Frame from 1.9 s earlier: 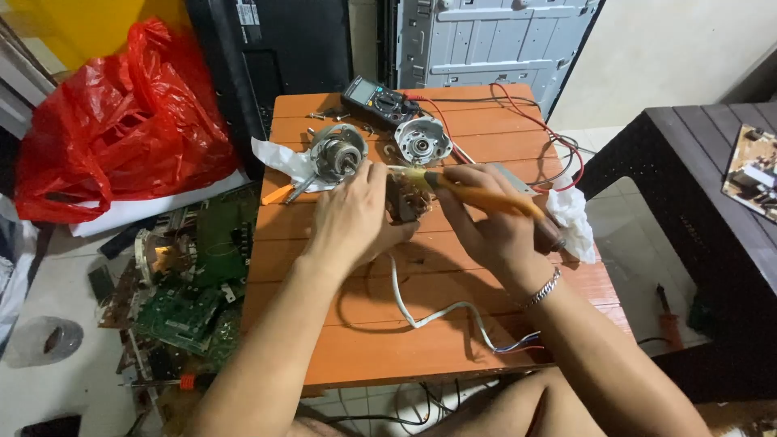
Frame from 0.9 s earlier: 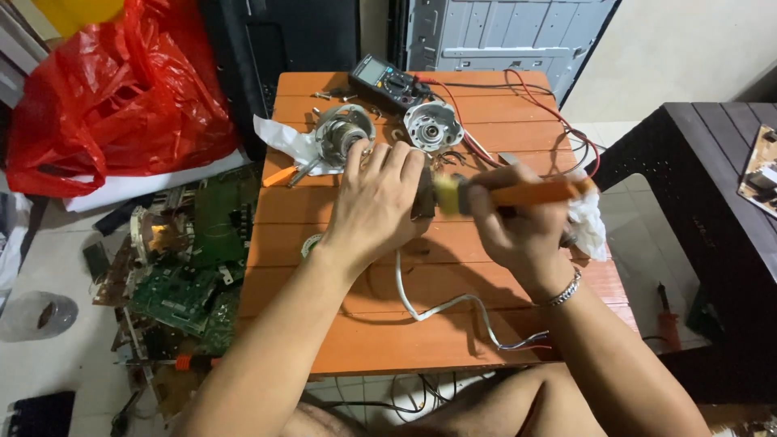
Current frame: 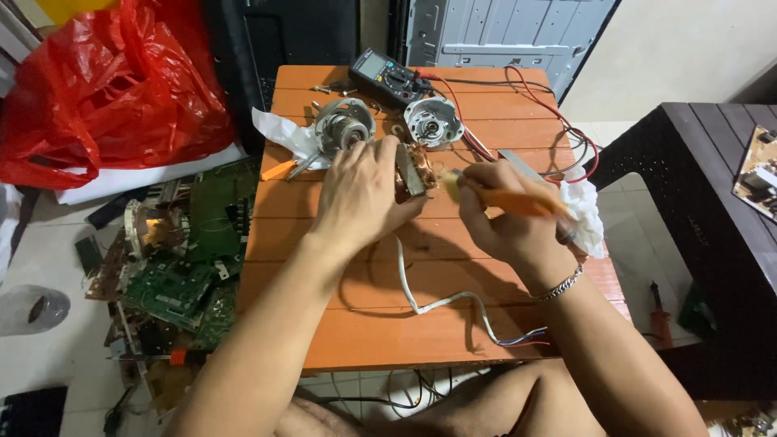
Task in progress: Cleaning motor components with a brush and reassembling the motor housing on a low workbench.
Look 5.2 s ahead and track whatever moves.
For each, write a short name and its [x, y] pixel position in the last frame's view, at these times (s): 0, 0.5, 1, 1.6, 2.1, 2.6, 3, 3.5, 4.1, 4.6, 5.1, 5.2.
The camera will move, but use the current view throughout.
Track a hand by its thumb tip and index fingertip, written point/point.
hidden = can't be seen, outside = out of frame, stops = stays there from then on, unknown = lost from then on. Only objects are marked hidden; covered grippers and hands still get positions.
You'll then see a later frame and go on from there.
orange-handled paintbrush: [495, 198] [464, 190] [535, 168] [508, 173] [495, 198] [470, 189] [482, 186] [512, 208] [501, 200] [468, 212] [495, 207] [571, 198]
copper-wound stator with white cable: [410, 171] [408, 164] [413, 164] [399, 134] [399, 134] [398, 125] [410, 127] [409, 127] [415, 136] [424, 137] [398, 122] [397, 126]
left hand: [430, 201]/[396, 145] [430, 193]/[391, 135] [435, 190]/[396, 135] [423, 147]/[377, 115] [405, 127]/[385, 121] [391, 110]/[392, 125] [379, 101]/[406, 125] [388, 117]/[415, 135] [397, 111]/[406, 125] [391, 131]/[415, 143] [389, 123]/[396, 117] [420, 134]/[397, 113]
right hand: [468, 186]/[469, 175] [443, 188]/[460, 204] [491, 153]/[495, 133] [475, 164]/[476, 149] [455, 177]/[449, 163] [454, 178]/[448, 164] [455, 169]/[453, 156] [458, 188]/[459, 168] [452, 203]/[447, 176] [441, 189]/[438, 169] [454, 199]/[450, 178] [513, 169]/[516, 148]

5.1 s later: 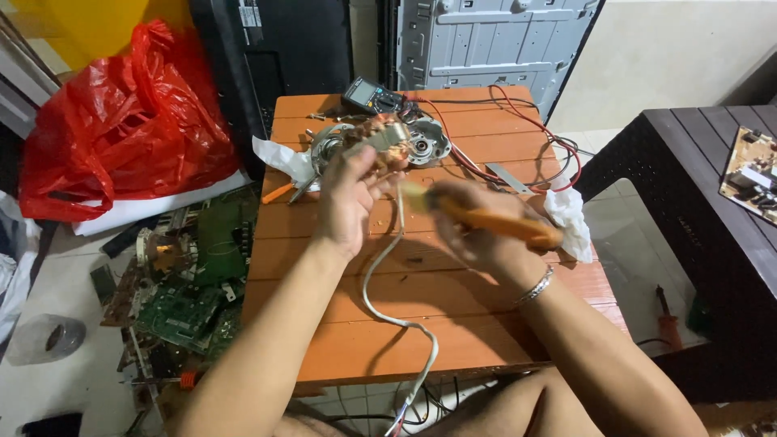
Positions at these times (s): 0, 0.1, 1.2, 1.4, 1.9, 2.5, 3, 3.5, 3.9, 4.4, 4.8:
orange-handled paintbrush: [477, 216] [542, 204] [539, 190] [495, 197] [511, 223] [464, 226] [492, 210] [471, 208] [477, 213] [482, 196] [475, 198]
copper-wound stator with white cable: [382, 143] [381, 146] [417, 180] [417, 187] [416, 183] [411, 173] [419, 191] [400, 165] [392, 156] [380, 149] [382, 145]
left hand: [373, 145]/[381, 138] [401, 153]/[381, 135] [425, 205]/[415, 142] [417, 199]/[422, 150] [420, 202]/[421, 151] [426, 203]/[409, 141] [424, 208]/[429, 164] [420, 191]/[389, 128] [412, 180]/[372, 130] [399, 152]/[366, 128] [379, 145]/[369, 145]
right hand: [440, 211]/[434, 191] [488, 180]/[489, 161] [503, 169]/[516, 142] [460, 184]/[477, 148] [478, 201]/[476, 180] [444, 211]/[442, 214] [456, 189]/[468, 178] [448, 197]/[451, 199] [453, 195]/[454, 198] [457, 181]/[459, 183] [454, 182]/[451, 175]

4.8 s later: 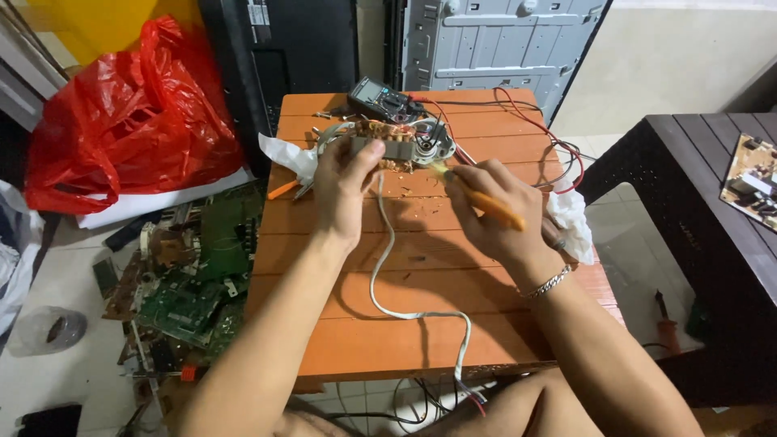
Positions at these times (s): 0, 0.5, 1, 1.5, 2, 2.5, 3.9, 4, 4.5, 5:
orange-handled paintbrush: [476, 197] [466, 202] [516, 185] [488, 167] [467, 197] [454, 216] [456, 201] [449, 219] [475, 185] [490, 187]
copper-wound stator with white cable: [384, 143] [386, 144] [382, 145] [366, 146] [382, 143] [376, 133] [375, 133] [374, 132] [372, 136] [384, 155]
left hand: [381, 144]/[371, 144] [360, 130]/[383, 137] [346, 127]/[388, 144] [329, 140]/[381, 148] [349, 132]/[391, 140] [362, 129]/[399, 146] [348, 129]/[376, 132] [354, 136]/[373, 134] [381, 147]/[383, 137] [416, 175]/[374, 142]
right hand: [455, 181]/[452, 174] [440, 185]/[441, 167] [482, 175]/[480, 145] [451, 162]/[443, 162] [434, 179]/[428, 159] [414, 203]/[410, 181] [432, 173]/[422, 164] [417, 191]/[409, 183] [446, 166]/[445, 156] [461, 153]/[465, 136]

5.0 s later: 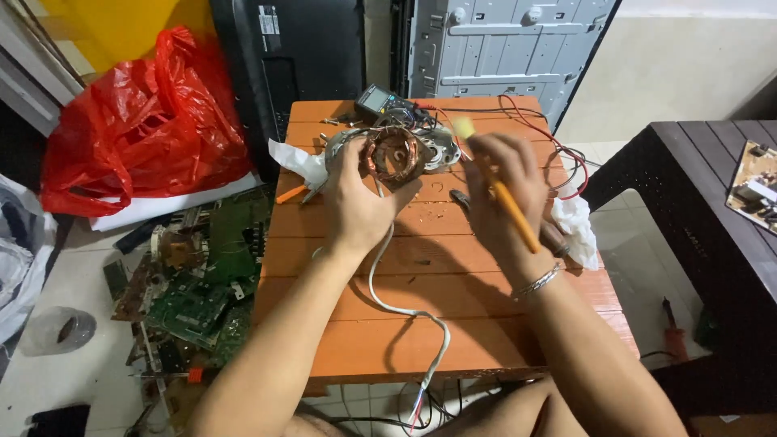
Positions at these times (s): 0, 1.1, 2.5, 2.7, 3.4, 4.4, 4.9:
orange-handled paintbrush: [499, 189] [445, 231] stops
copper-wound stator with white cable: [393, 157] [405, 169] [473, 171] [450, 175] [439, 178] [470, 165] [476, 163]
motor housing with rotor and shaft: [336, 151] [336, 151] [336, 151] [336, 151] [336, 151] [373, 148] [400, 143]
left hand: [424, 177]/[383, 144] [440, 188]/[383, 149] [385, 155]/[386, 139] [409, 181]/[427, 173] [428, 184]/[423, 190] [385, 176]/[370, 129] [387, 112]/[402, 121]
right hand: [470, 156]/[474, 139] [452, 169]/[437, 148] [501, 148]/[480, 134] [477, 153]/[457, 139] [431, 187]/[443, 149] [457, 172]/[476, 132] [450, 188]/[515, 118]

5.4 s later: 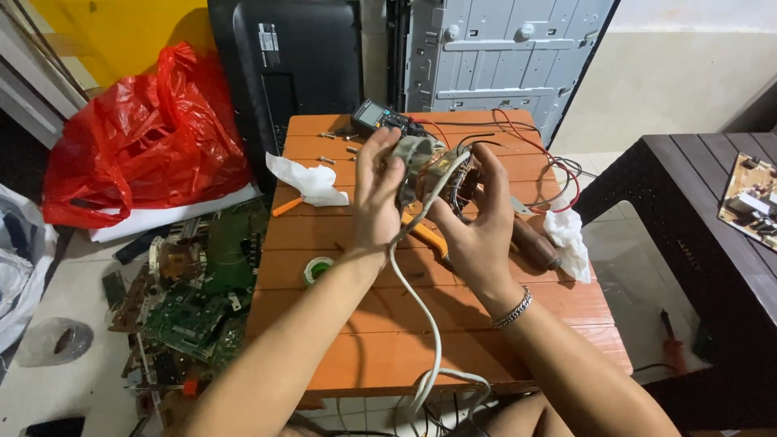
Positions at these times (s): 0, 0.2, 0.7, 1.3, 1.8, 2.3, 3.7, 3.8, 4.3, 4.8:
copper-wound stator with white cable: [449, 178] [446, 175] [445, 174] [441, 177] [439, 176] [439, 177] [438, 176] [437, 175] [408, 180] [352, 170]
motor housing with rotor and shaft: [413, 163] [413, 163] [416, 165] [409, 166] [407, 164] [408, 164] [414, 165] [413, 166] [377, 169] [355, 162]
left hand: [400, 155]/[394, 130] [402, 158]/[390, 121] [411, 165]/[410, 122] [404, 169]/[409, 136] [400, 171]/[405, 133] [409, 173]/[408, 132] [418, 177]/[427, 138] [418, 179]/[423, 140] [410, 154]/[397, 128] [325, 136]/[340, 133]
right hand: [425, 198]/[480, 143] [424, 195]/[479, 143] [421, 199]/[475, 144] [417, 200]/[454, 149] [416, 200]/[450, 153] [422, 202]/[449, 155] [418, 197]/[449, 148] [423, 196]/[452, 149] [477, 198]/[456, 134] [434, 202]/[435, 173]

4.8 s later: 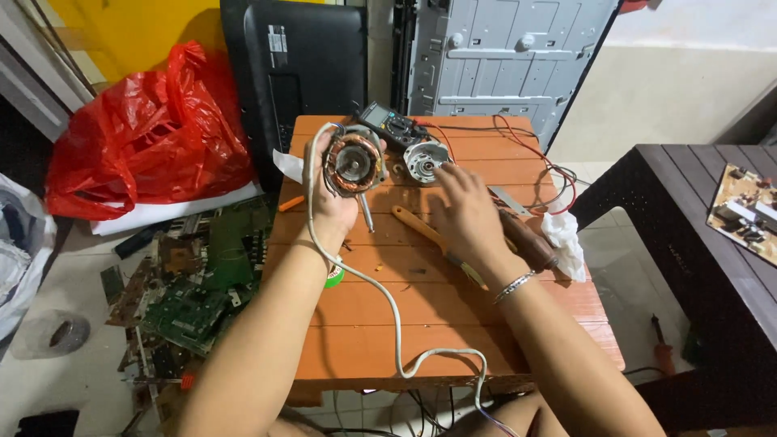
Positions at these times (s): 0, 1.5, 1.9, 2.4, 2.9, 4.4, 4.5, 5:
copper-wound stator with white cable: [352, 163] [376, 168] [385, 174] [385, 174] [390, 175] [386, 168] [386, 169] [394, 167]
motor housing with rotor and shaft: [356, 155] [375, 163] hidden hidden hidden [352, 157] [353, 158] [370, 158]
silver motor end cap: [426, 161] [434, 173] [423, 169] [417, 176] [424, 176] [441, 166] [443, 172] [424, 180]
left hand: [327, 129]/[341, 127] [348, 131]/[361, 132] [364, 133]/[377, 132] [372, 139]/[383, 140] [376, 142]/[381, 132] [370, 136]/[364, 128] [372, 138]/[362, 130] [395, 149]/[375, 129]
right hand: [431, 198]/[432, 170] [466, 166]/[455, 162] [456, 174]/[446, 143] [410, 212]/[441, 134] [418, 213]/[443, 142] [434, 193]/[464, 136] [439, 187]/[454, 142] [428, 186]/[440, 157]

